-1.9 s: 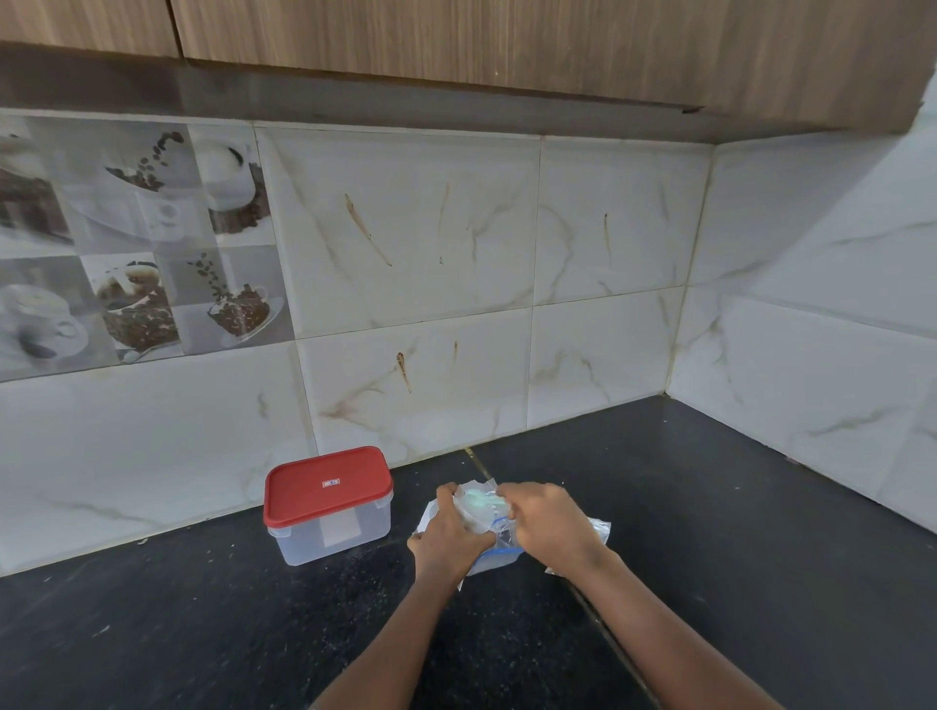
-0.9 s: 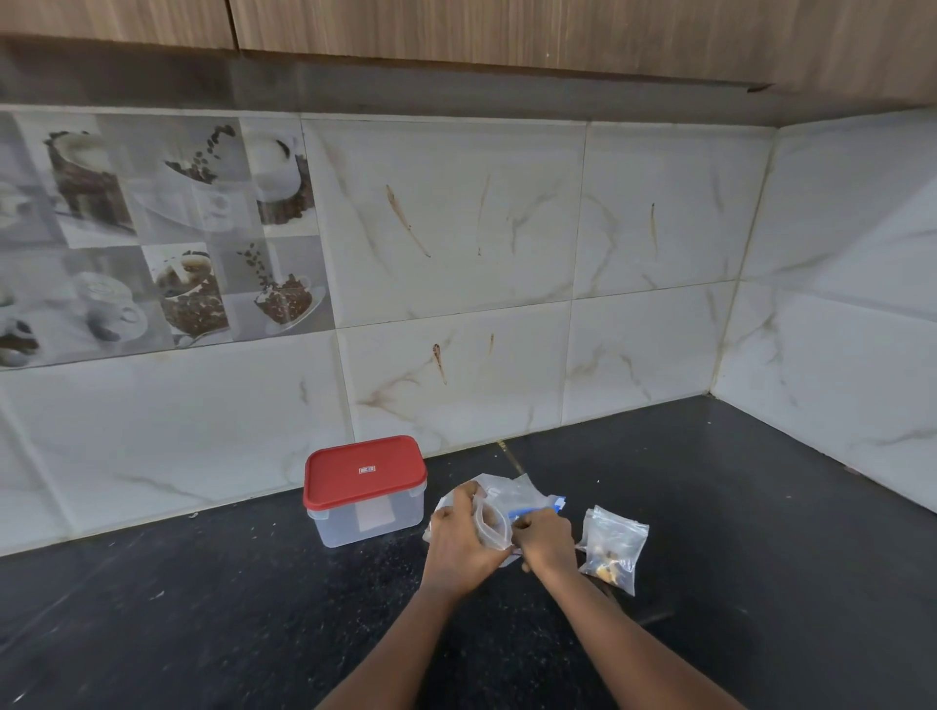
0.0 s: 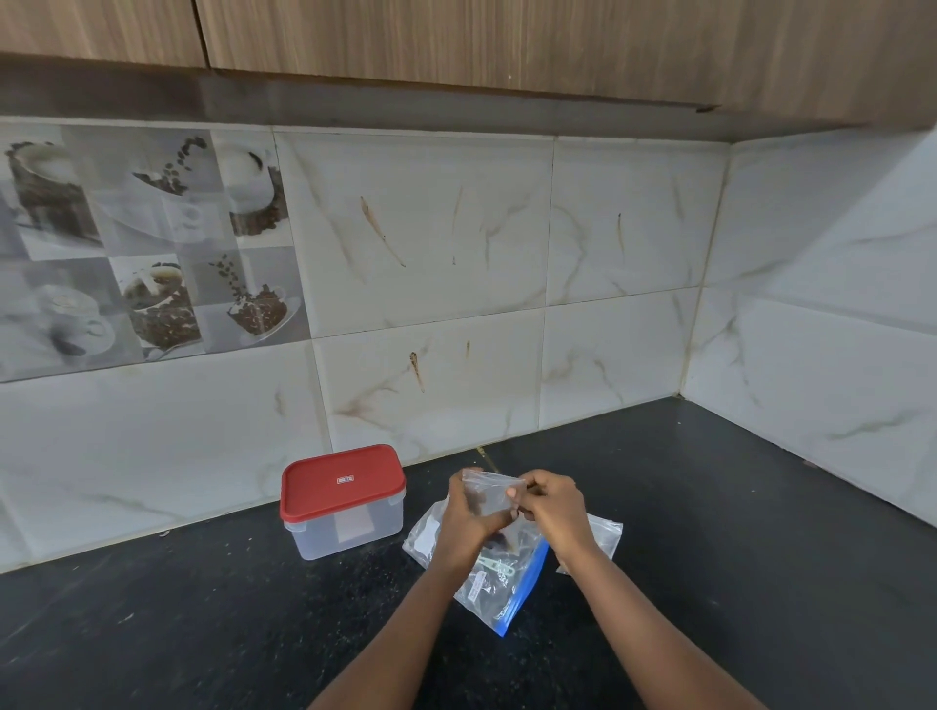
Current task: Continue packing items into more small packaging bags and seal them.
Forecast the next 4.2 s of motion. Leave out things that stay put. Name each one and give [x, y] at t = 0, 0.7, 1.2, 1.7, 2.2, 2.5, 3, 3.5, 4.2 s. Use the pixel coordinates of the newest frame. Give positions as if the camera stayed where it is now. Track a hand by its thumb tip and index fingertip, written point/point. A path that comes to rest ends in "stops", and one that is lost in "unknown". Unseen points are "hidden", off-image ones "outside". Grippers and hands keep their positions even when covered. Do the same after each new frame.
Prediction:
small clear zip pouch: [493, 502] [501, 517] [497, 523] [499, 527] [503, 539] [512, 541] [561, 570] [597, 582] [591, 589]
small clear zip pouch: [501, 492] [501, 492] [501, 492] [501, 492] [501, 492] [501, 492] [501, 492] [501, 492] [542, 484]
left hand: [517, 510]/[483, 477] [477, 494]/[483, 492] [488, 497]/[490, 497] [490, 500]/[492, 507] [494, 506]/[499, 517] [495, 505]/[498, 514] [541, 535]/[550, 535] [566, 540]/[579, 550] [522, 473]/[530, 468]
right hand: [508, 490]/[508, 492] [530, 499]/[523, 497] [502, 500]/[500, 497] [495, 504]/[497, 498] [508, 512]/[508, 507] [526, 513]/[525, 510] [585, 551]/[583, 540] [631, 570]/[624, 559] [549, 487]/[547, 490]

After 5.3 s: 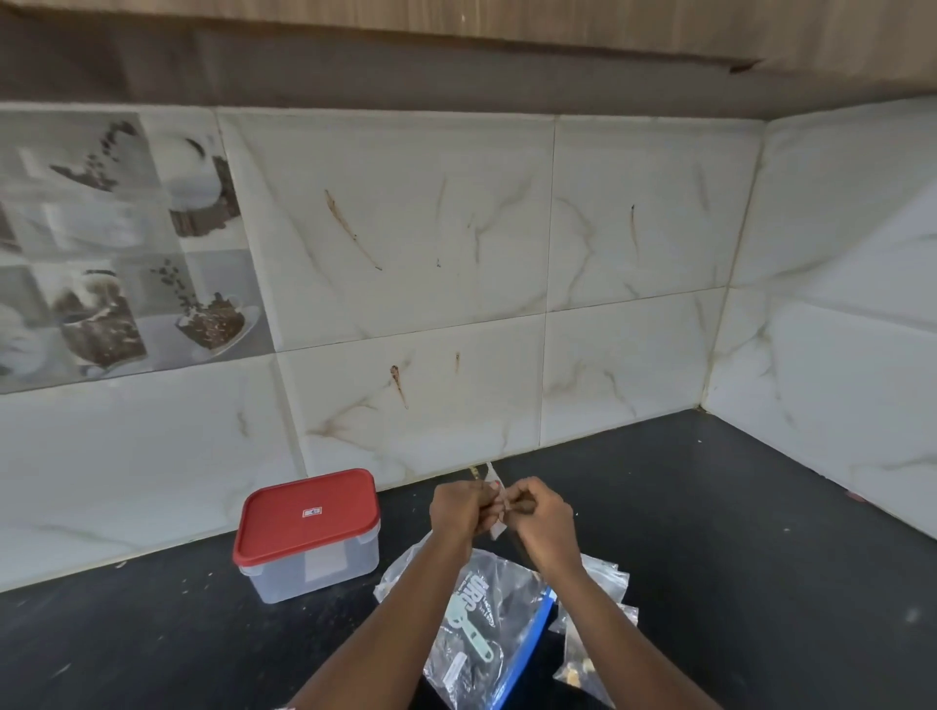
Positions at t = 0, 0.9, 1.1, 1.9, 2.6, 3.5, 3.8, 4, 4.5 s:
large clear zip bag with blue seal: [480, 615] [480, 615] [480, 615] [480, 615] [480, 615] [455, 585] [449, 561] [452, 559] [444, 553]
small clear zip pouch: [495, 502] [483, 564] [481, 565] [473, 591] [481, 573] [471, 630] [474, 625] [467, 624] [442, 611]
left hand: [497, 493]/[501, 498] [497, 530]/[478, 525] [512, 580]/[498, 507] [509, 613]/[486, 517] [509, 584]/[492, 523] [508, 657]/[471, 587] [500, 644]/[476, 568] [494, 637]/[471, 563] [465, 612]/[453, 550]
right hand: [502, 510]/[504, 503] [512, 546]/[496, 558] [507, 548]/[485, 546] [499, 561]/[485, 561] [516, 558]/[510, 557] [515, 635]/[499, 624] [486, 601]/[496, 555] [470, 603]/[490, 580] [468, 619]/[470, 623]

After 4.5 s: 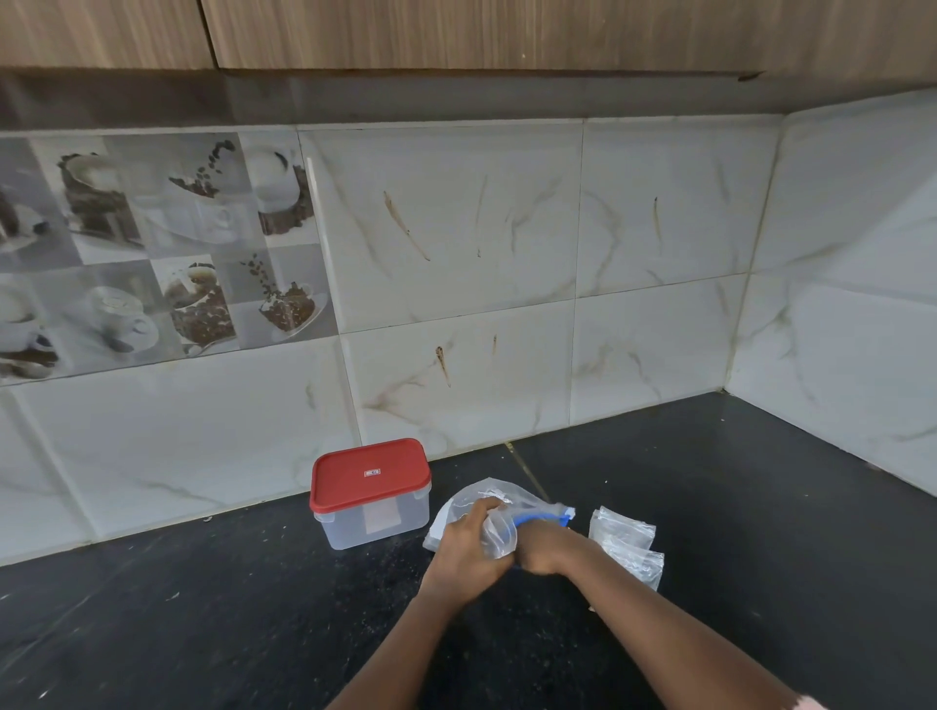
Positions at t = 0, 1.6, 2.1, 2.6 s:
large clear zip bag with blue seal: [490, 505] [501, 534] [507, 540] [514, 547]
small clear zip pouch: [499, 533] [440, 529] [478, 477] [534, 490]
left hand: [514, 543]/[502, 495] [446, 510]/[439, 505] [512, 504]/[485, 473] [550, 510]/[531, 470]
right hand: [515, 553]/[516, 559] [505, 528]/[508, 520] unknown

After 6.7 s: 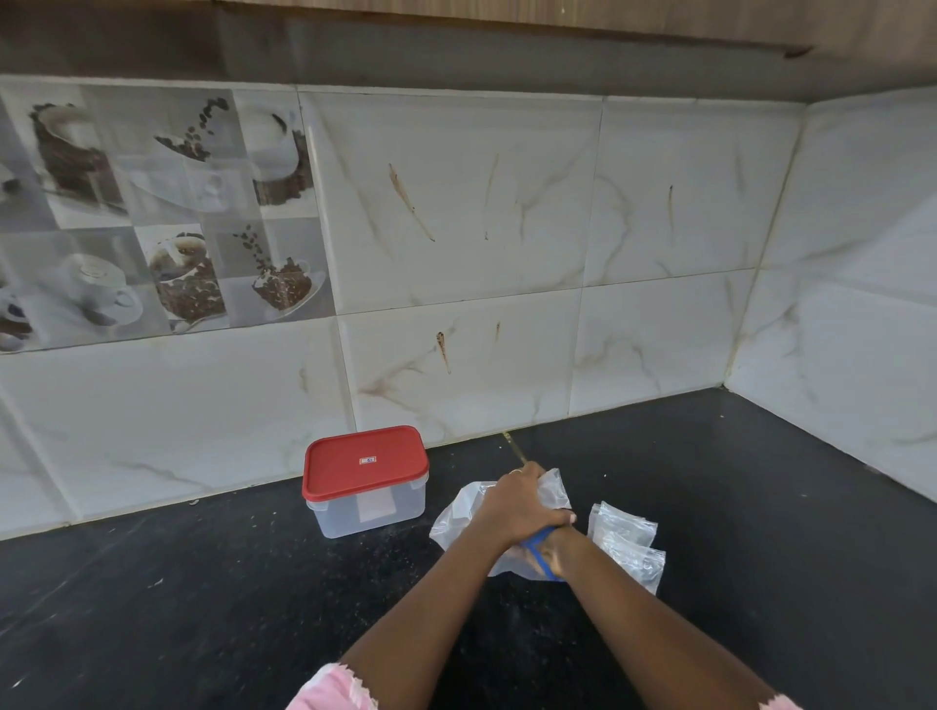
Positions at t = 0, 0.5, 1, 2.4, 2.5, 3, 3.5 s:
large clear zip bag with blue seal: [490, 533] [512, 550] [519, 556] [531, 547] stops
small clear zip pouch: [552, 492] [574, 515] [564, 495] [523, 494] [521, 493] [526, 494] [530, 494]
mint green measuring spoon: hidden hidden hidden [548, 483] [544, 486] [565, 464] [586, 496]
left hand: [576, 512]/[547, 485] [582, 551]/[571, 501] [576, 516]/[554, 486] [545, 512]/[515, 475] [543, 513]/[513, 477] [548, 517]/[517, 475] [554, 512]/[522, 474]

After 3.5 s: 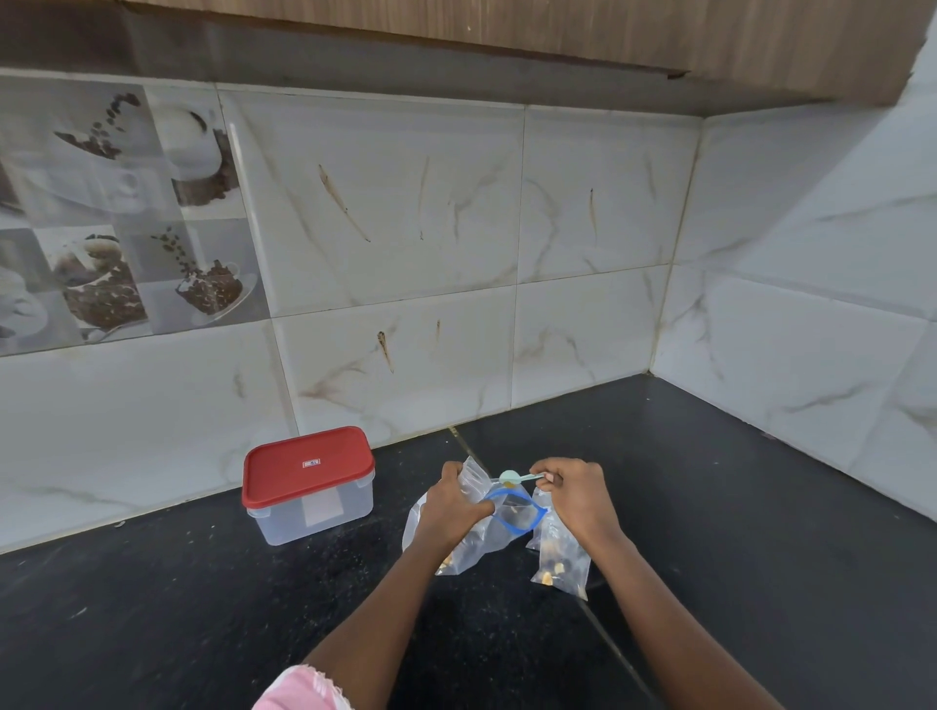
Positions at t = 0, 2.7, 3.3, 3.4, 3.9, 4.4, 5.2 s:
large clear zip bag with blue seal: [477, 528] [453, 523] [449, 524] [450, 525] [466, 526] stops
small clear zip pouch: [473, 480] [450, 469] [484, 471] [482, 469] [468, 465] [463, 469] [460, 464]
mint green measuring spoon: [523, 477] hidden hidden hidden [510, 518] [499, 453] [492, 445]
left hand: [495, 495]/[465, 463] [474, 487]/[451, 456] [469, 478]/[469, 455] [470, 476]/[469, 455] [478, 474]/[456, 450] [478, 485]/[454, 456] [471, 478]/[445, 455]
right hand: [547, 476]/[535, 463] [468, 503]/[456, 492] [493, 507]/[473, 509] [499, 509]/[482, 513] [543, 518]/[535, 518] [536, 454]/[520, 452] [524, 452]/[504, 434]

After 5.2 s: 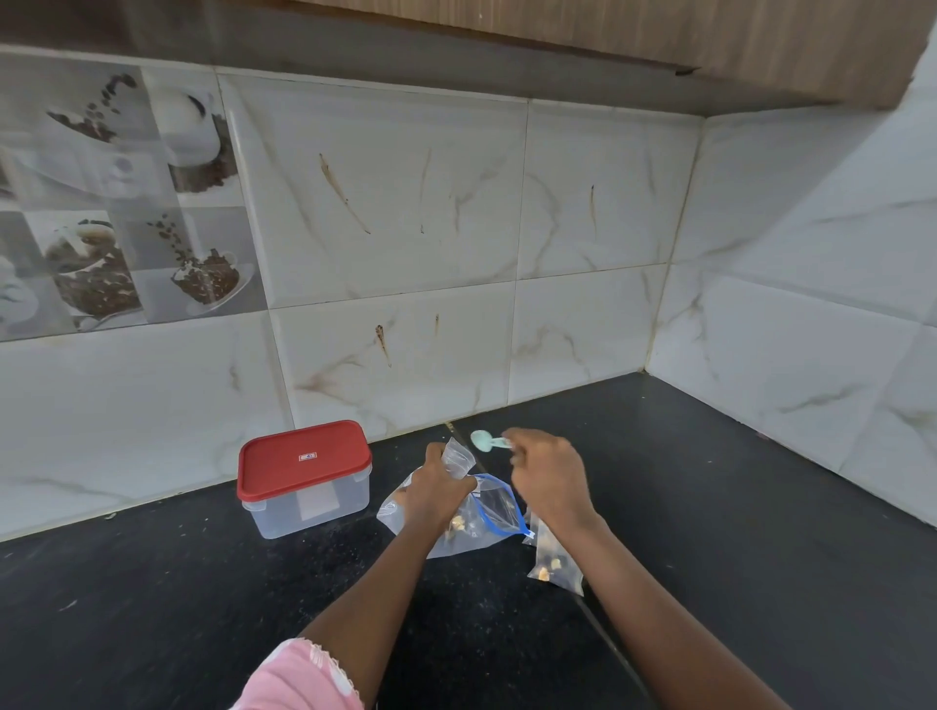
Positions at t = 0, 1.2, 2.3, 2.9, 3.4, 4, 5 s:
small clear zip pouch: [458, 460] [376, 486] [392, 454] [501, 462] [506, 471] [481, 467] [445, 468]
mint green measuring spoon: [492, 441] [468, 507] [445, 536] [446, 531] [476, 533] [542, 499] [456, 459]
left hand: [469, 474]/[443, 450] [402, 494]/[383, 484] [415, 459]/[396, 452] [502, 480]/[494, 448] [484, 465]/[494, 445] [496, 487]/[476, 447] [458, 481]/[435, 449]
right hand: [524, 448]/[504, 430] [492, 520]/[481, 523] [484, 524]/[478, 518] [470, 510]/[469, 505] [515, 512]/[501, 521] [577, 498]/[566, 501] [488, 463]/[472, 459]

